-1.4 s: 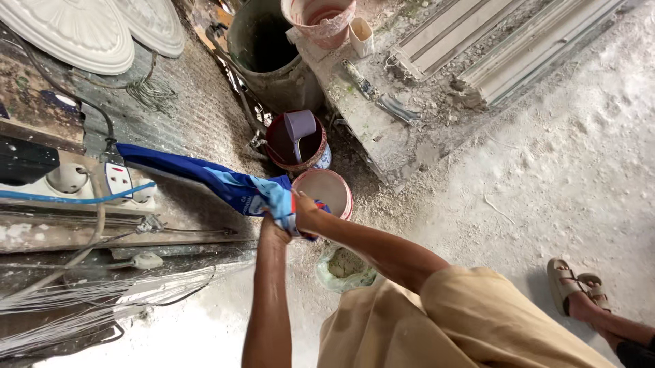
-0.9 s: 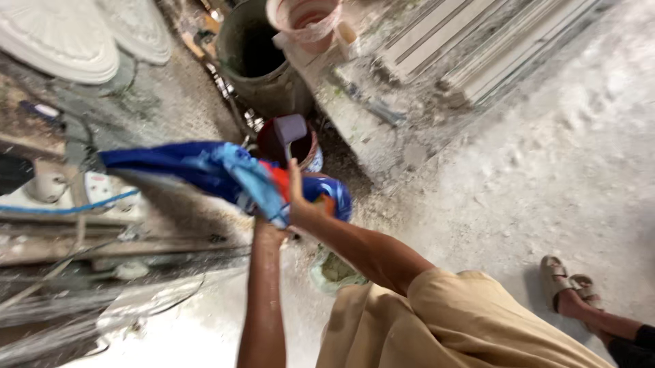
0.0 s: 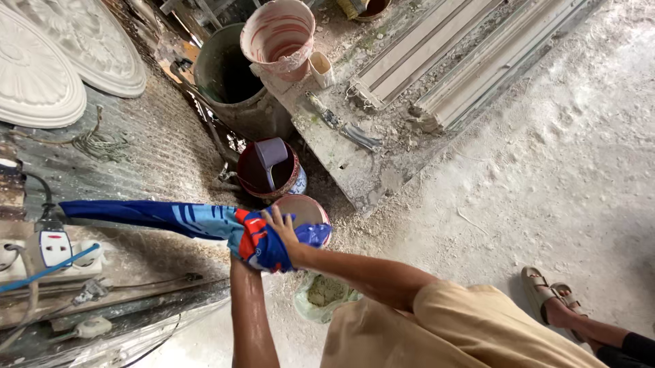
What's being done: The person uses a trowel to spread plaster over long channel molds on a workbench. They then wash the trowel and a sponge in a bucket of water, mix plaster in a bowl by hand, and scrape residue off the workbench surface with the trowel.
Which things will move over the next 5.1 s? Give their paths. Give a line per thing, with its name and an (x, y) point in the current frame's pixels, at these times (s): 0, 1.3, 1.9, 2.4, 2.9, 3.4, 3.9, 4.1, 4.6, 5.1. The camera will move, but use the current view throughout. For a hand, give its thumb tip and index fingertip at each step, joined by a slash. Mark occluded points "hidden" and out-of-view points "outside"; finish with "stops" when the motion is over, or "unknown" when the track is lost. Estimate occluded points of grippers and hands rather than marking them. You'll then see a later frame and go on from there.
blue patterned cloth: (220, 225) (190, 231) (206, 227) (193, 225) (191, 215) (232, 226) (211, 228) (233, 248) (221, 238) (217, 244)
left hand: (257, 210)/(259, 204) (239, 210)/(228, 204) (245, 231)/(242, 220) (235, 223)/(243, 218) (213, 226)/(206, 206) (266, 188)/(271, 186) (263, 249)/(264, 247) (242, 291)/(261, 281) (224, 217)/(229, 212) (224, 229)/(228, 223)
right hand: (251, 260)/(249, 215) (231, 213)/(227, 226) (238, 209)/(238, 195) (237, 225)/(224, 225) (234, 163)/(202, 173) (210, 172)/(205, 154) (260, 247)/(257, 247) (281, 275)/(280, 282) (249, 259)/(243, 272) (252, 291)/(254, 295)

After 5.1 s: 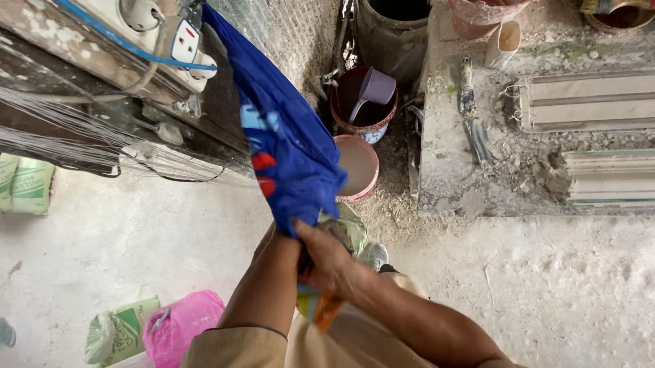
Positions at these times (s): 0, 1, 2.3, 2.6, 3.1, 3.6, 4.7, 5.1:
blue patterned cloth: (287, 148) (284, 109) (276, 110) stops
left hand: (304, 144)/(308, 139) (304, 121)/(303, 110) outside/(329, 364) (319, 364)/(345, 347) (469, 328)/(483, 325) (546, 280)/(556, 281) (560, 192)/(549, 181) (468, 169)/(460, 167)
right hand: (294, 216)/(291, 218) (293, 149)/(318, 142) (435, 288)/(442, 288) (437, 286)/(441, 283) (533, 251)/(532, 247) (634, 204)/(624, 205) outside outside

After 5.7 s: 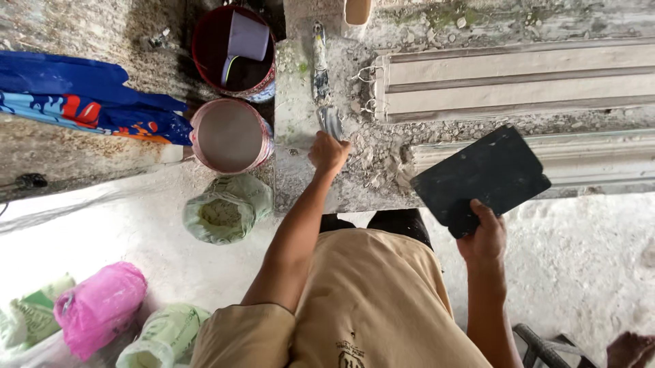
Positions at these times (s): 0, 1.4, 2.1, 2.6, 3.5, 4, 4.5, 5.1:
black rectangular scraper plate: (481, 181) (478, 200) (472, 194) (490, 193) (352, 221) (290, 131) (303, 102) (279, 86)
plaster-crusted putty knife: (321, 66) (313, 113) (324, 133) (310, 34) (206, 189) (182, 212) (184, 223) (209, 224)
bunch of gray strips: (330, 123) (330, 123) (317, 135) (322, 38) (311, 52) (305, 61) stops
left hand: (345, 141)/(323, 139) (307, 129)/(297, 122) (323, 153)/(301, 142) (318, 56)/(292, 48) (216, 202)/(217, 203) (199, 220)/(202, 217) (210, 234)/(211, 232) (230, 236)/(232, 235)
right hand: (474, 201)/(474, 188) (468, 222)/(466, 214) (464, 213)/(463, 205) (478, 214)/(478, 207) (363, 230)/(350, 220) (320, 146)/(301, 132) (317, 115)/(301, 94) (282, 91)/(289, 82)

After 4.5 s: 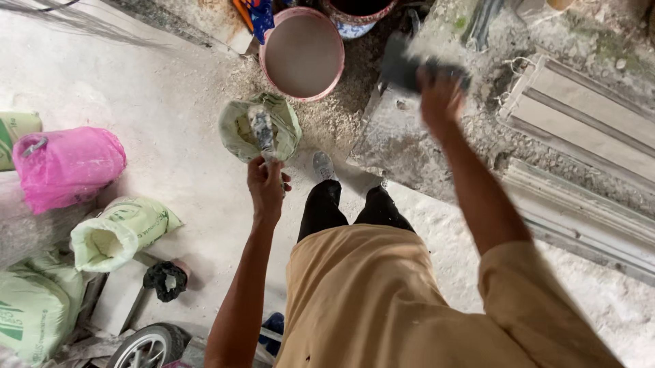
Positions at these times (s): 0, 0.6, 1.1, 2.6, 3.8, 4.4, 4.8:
black rectangular scraper plate: (422, 72) (407, 43) (392, 134) (407, 136) (395, 183) (416, 114) (393, 43)
plaster-crusted putty knife: (264, 138) (286, 151) (313, 144) (381, 151) (288, 155) (278, 159) (275, 159)
left hand: (275, 160)/(272, 158) (292, 171)/(290, 170) (314, 161)/(314, 158) (377, 162)/(377, 167) (282, 171)/(285, 173) (272, 180)/(278, 182) (270, 183)/(276, 184)
right hand: (427, 92)/(425, 63) (408, 49)/(418, 44) (383, 149)/(387, 125) (413, 149)/(413, 142) (400, 187)/(393, 171) (416, 107)/(430, 94) (396, 44)/(404, 35)

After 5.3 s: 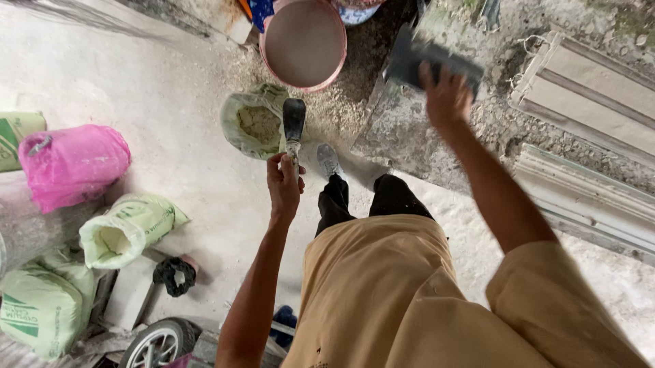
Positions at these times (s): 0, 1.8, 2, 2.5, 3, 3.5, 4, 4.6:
black rectangular scraper plate: (432, 63) (437, 31) (426, 31) outside (395, 139) (451, 153) (409, 163) (421, 135)
plaster-crusted putty knife: (293, 133) (273, 146) (276, 151) (282, 152) (317, 133) (401, 125) (354, 119) (271, 129)
left hand: (286, 157)/(291, 159) (270, 168)/(275, 168) (271, 173)/(277, 174) (278, 177)/(282, 177) (312, 158)/(311, 154) (372, 156)/(384, 138) (347, 149)/(341, 130) (283, 151)/(266, 140)
right hand: (432, 96)/(421, 61) (438, 58)/(432, 21) (440, 39)/(453, 3) outside (408, 167)/(414, 155) (442, 190)/(453, 172) (399, 191)/(409, 167) (434, 139)/(441, 131)

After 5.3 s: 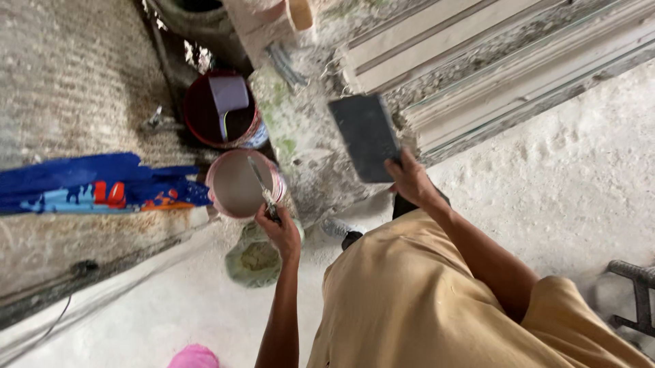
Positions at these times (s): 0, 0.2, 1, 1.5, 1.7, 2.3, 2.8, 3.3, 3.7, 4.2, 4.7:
black rectangular scraper plate: (365, 137) (494, 25) hidden hidden hidden hidden hidden hidden hidden hidden hidden
plaster-crusted putty knife: (263, 186) (280, 175) (403, 89) (463, 58) (457, 68) (489, 63) (450, 79) (426, 92) (388, 106) (378, 103) (384, 105)
left hand: (280, 206)/(268, 205) (298, 194)/(285, 194) (424, 110)/(406, 107) (463, 117)/(443, 102) (399, 144)/(382, 140) (402, 146)/(386, 143) (394, 144)/(377, 141) (390, 141)/(374, 138) (389, 146)/(374, 143) (381, 153)/(365, 151) (373, 162)/(358, 160)
right hand: (390, 164)/(393, 164) (481, 69)/(490, 58) unknown

